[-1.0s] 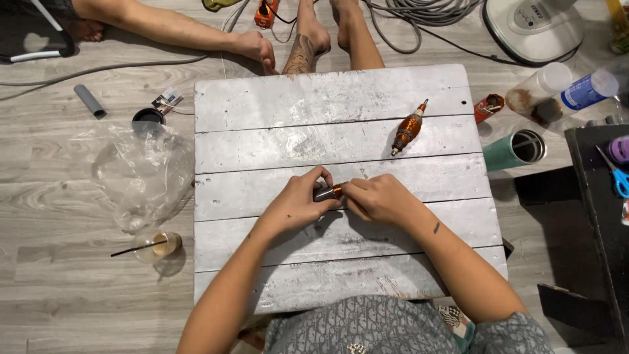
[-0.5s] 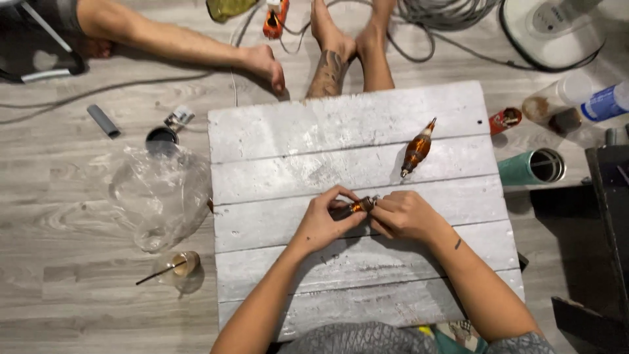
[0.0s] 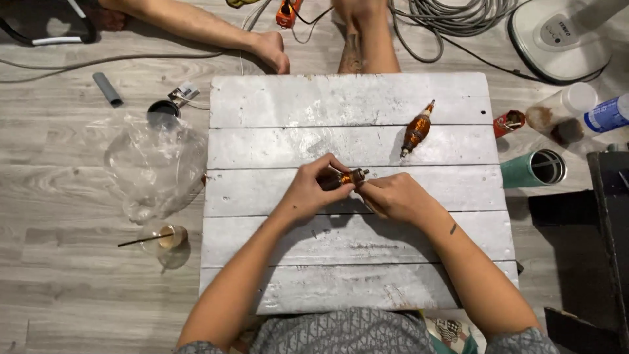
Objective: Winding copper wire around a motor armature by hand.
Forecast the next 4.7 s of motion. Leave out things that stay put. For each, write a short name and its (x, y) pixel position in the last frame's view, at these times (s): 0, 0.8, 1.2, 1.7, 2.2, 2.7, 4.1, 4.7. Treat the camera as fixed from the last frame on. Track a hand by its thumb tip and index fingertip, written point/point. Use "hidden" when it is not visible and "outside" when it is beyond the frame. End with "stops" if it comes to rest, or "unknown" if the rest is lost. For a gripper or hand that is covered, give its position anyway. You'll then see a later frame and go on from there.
small motor armature with copper windings: (344, 178) (341, 186) (338, 184) (345, 200) (345, 181) (351, 200) (346, 213) (340, 187)
left hand: (352, 188)/(348, 173) (348, 199)/(337, 179) (339, 204)/(332, 181) (347, 217)/(337, 195) (350, 196)/(341, 174) (351, 213)/(345, 193) (346, 225)/(342, 204) (343, 202)/(337, 179)
right hand: (364, 190)/(371, 194) (359, 193)/(358, 196) (361, 196)/(360, 200) (359, 190)/(362, 193) (369, 185)/(370, 190) (372, 195)/(366, 195) (365, 188)/(355, 189) (362, 192)/(363, 194)

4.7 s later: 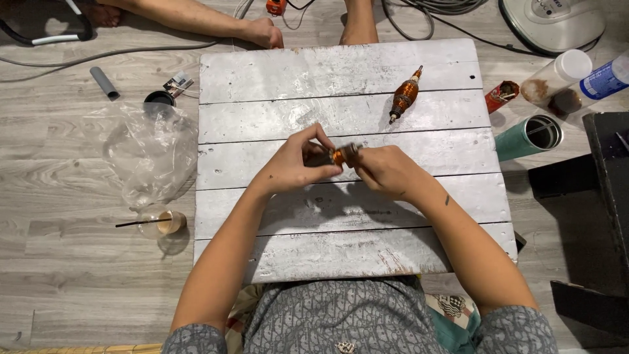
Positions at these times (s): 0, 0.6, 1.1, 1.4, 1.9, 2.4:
small motor armature with copper windings: (334, 156) (334, 150) (345, 180) (331, 145) (340, 181) (331, 151)
left hand: (337, 170)/(331, 150) (337, 167)/(326, 146) (345, 194)/(339, 171) (334, 162)/(322, 138) (338, 195)/(333, 174) (332, 167)/(321, 147)

